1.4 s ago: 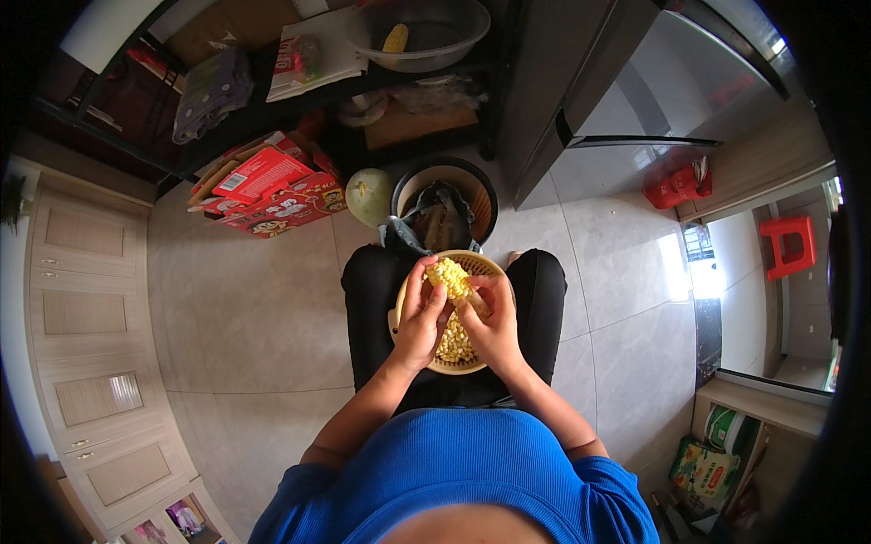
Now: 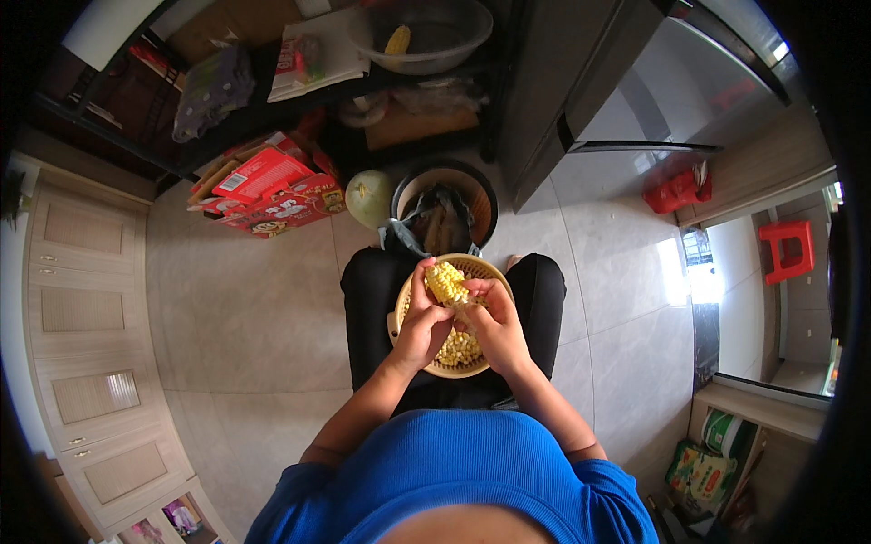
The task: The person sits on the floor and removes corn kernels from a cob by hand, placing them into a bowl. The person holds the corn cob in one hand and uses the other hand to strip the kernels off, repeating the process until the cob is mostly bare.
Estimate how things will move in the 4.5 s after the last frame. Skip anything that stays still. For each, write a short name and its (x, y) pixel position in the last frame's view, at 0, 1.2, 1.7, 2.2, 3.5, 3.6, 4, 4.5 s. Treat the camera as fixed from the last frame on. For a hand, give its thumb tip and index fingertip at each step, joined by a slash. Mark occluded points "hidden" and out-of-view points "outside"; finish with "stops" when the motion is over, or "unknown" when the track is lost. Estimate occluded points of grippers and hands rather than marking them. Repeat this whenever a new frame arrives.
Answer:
partly shelled corn cob: (450, 290) (454, 292) (457, 318) (468, 319) (467, 312) (467, 312) (463, 306) (459, 301)
left hand: (448, 309)/(436, 258) (446, 295)/(441, 271) (442, 301)/(446, 294) (451, 298)/(458, 291) (450, 290)/(460, 280) (450, 290)/(459, 279) (445, 287)/(455, 276) (442, 284)/(453, 279)
right hand: (467, 303)/(465, 288) (469, 305)/(470, 296) (466, 321)/(468, 314) (475, 316)/(472, 305) (472, 318)/(471, 296) (471, 317)/(469, 296) (462, 320)/(469, 293) (467, 323)/(475, 297)

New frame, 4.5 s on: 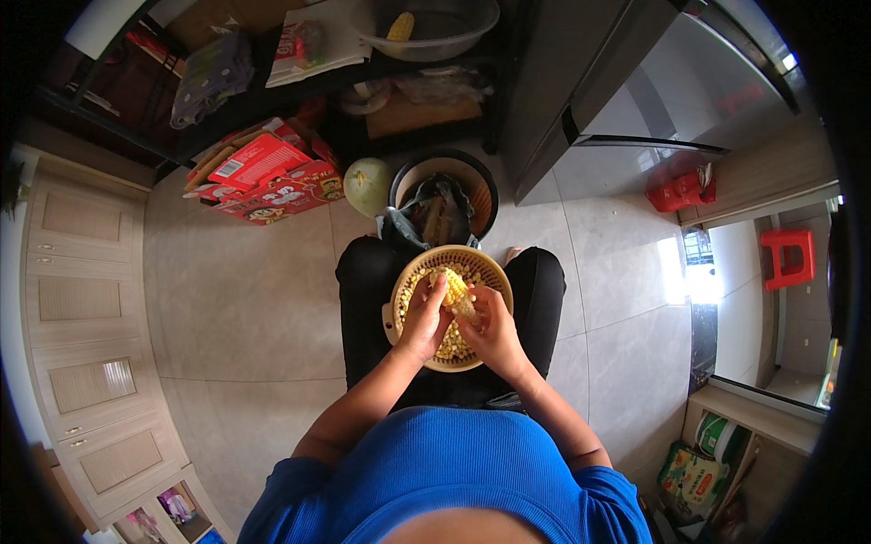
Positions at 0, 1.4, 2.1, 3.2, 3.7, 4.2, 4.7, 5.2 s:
partly shelled corn cob: (456, 294) (445, 285) (438, 300) (465, 288) (466, 286) (454, 288) (455, 289) (460, 293)
left hand: (439, 276)/(451, 270) (447, 287)/(432, 278) (429, 295)/(414, 291) (461, 307)/(461, 279) (459, 307)/(458, 280) (446, 307)/(443, 283) (456, 317)/(448, 281) (461, 319)/(450, 287)
right hand: (463, 317)/(472, 290) (467, 303)/(469, 293) (485, 258)/(484, 250) (481, 305)/(478, 296) (481, 306)/(482, 294) (477, 324)/(471, 319) (468, 307)/(469, 295) (471, 298)/(472, 287)

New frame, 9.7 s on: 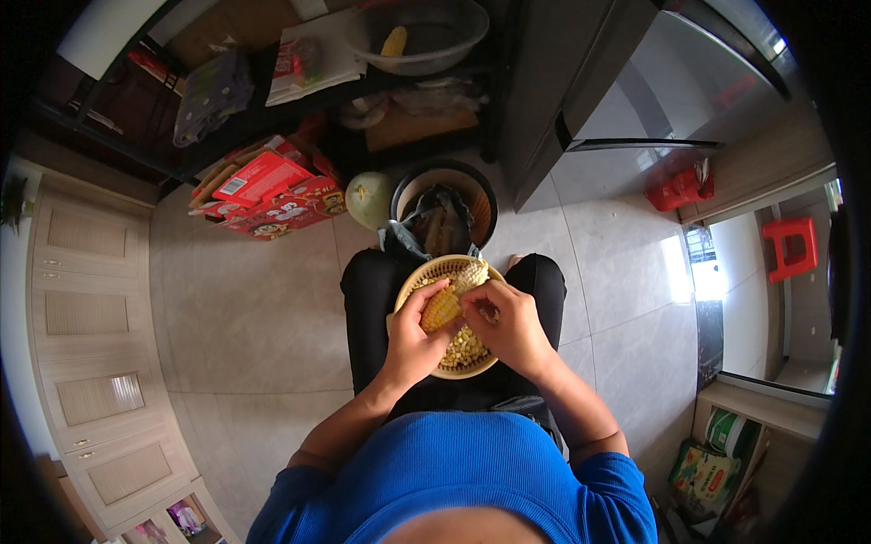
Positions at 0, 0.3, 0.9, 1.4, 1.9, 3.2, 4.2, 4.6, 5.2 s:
left hand: (460, 318)/(448, 280) (461, 326)/(454, 286) (448, 324)/(438, 288) (437, 317)/(431, 289) (440, 317)/(428, 281) (445, 325)/(439, 286) (441, 315)/(433, 283) (443, 321)/(436, 288) (448, 331)/(450, 298)
right hand: (469, 310)/(470, 298) (471, 319)/(473, 307) (459, 318)/(460, 307) (452, 316)/(452, 306) (453, 311)/(454, 303) (455, 308)/(448, 297) (464, 308)/(460, 294) stops

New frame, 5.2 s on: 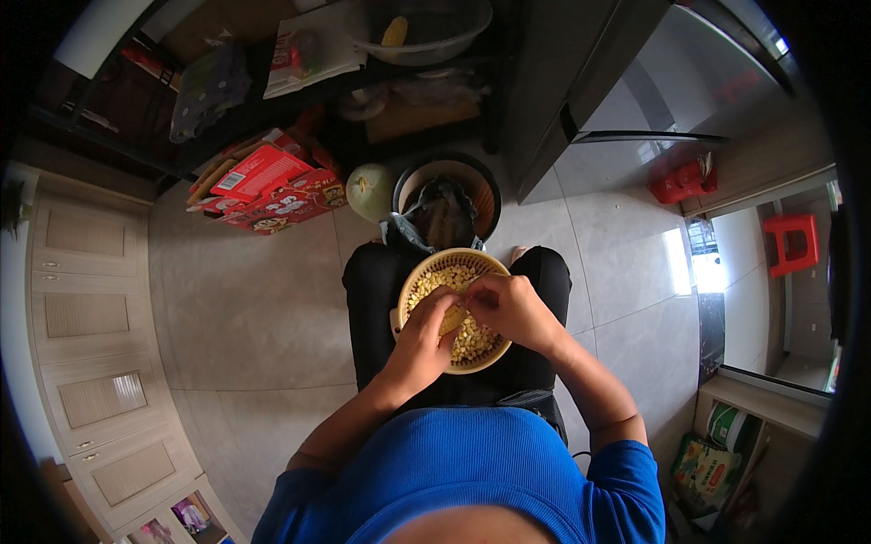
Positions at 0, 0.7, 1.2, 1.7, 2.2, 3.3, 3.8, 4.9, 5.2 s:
partly shelled corn cob: (459, 309) (453, 291) (452, 293) (453, 293) (446, 281) (454, 287) (449, 300) (461, 301) (458, 305)
left hand: (455, 327)/(456, 293) (440, 318)/(459, 281) (449, 316)/(446, 282) (441, 314)/(446, 283) (452, 306)/(438, 272) (457, 312)/(442, 280) (454, 319)/(447, 288) (465, 317)/(456, 285) (464, 322)/(457, 289)
right hand: (473, 304)/(470, 295) (470, 295)/(467, 285) (470, 302)/(473, 292) (459, 295)/(461, 291) (466, 305)/(466, 292) (466, 306)/(451, 282) (461, 304)/(444, 289) (473, 297)/(463, 287) (474, 308)/(461, 292)

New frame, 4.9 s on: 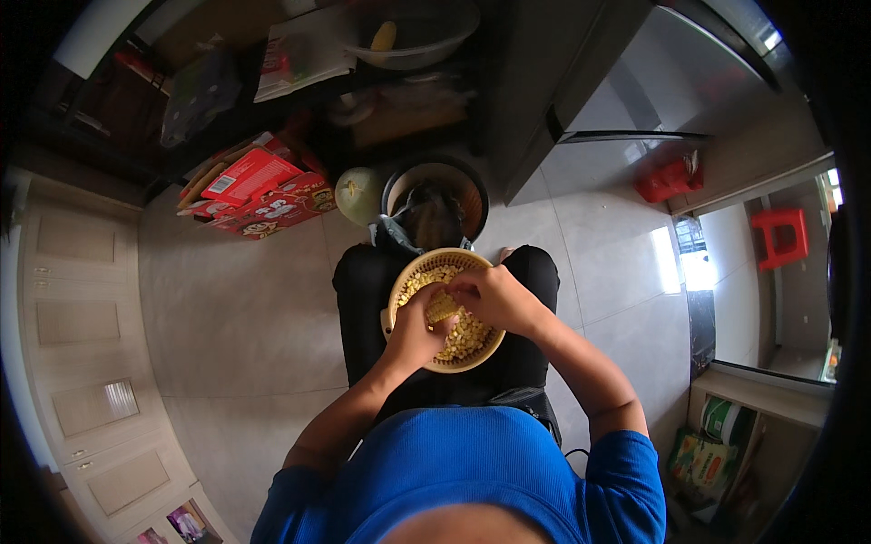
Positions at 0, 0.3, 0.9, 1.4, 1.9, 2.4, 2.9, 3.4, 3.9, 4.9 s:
partly shelled corn cob: (450, 301) (448, 304) (449, 312) (452, 317) (451, 320) (450, 323) (440, 310) (428, 293) (430, 277) (450, 325)
left hand: (455, 316)/(446, 285) (454, 321)/(446, 289) (454, 332)/(451, 301) (456, 338)/(453, 307) (455, 340)/(455, 310) (455, 346)/(454, 313) (438, 314)/(434, 303) (411, 292)/(436, 294) (435, 304)/(428, 276) (451, 347)/(444, 319)
right hand: (462, 296)/(452, 286) (464, 307)/(450, 291) (466, 321)/(456, 303) (470, 324)/(464, 310) (468, 327)/(463, 313) (468, 325)/(463, 314) (442, 213)/(443, 207) (470, 257)/(466, 248) (461, 283)/(461, 274) (460, 331)/(464, 325)

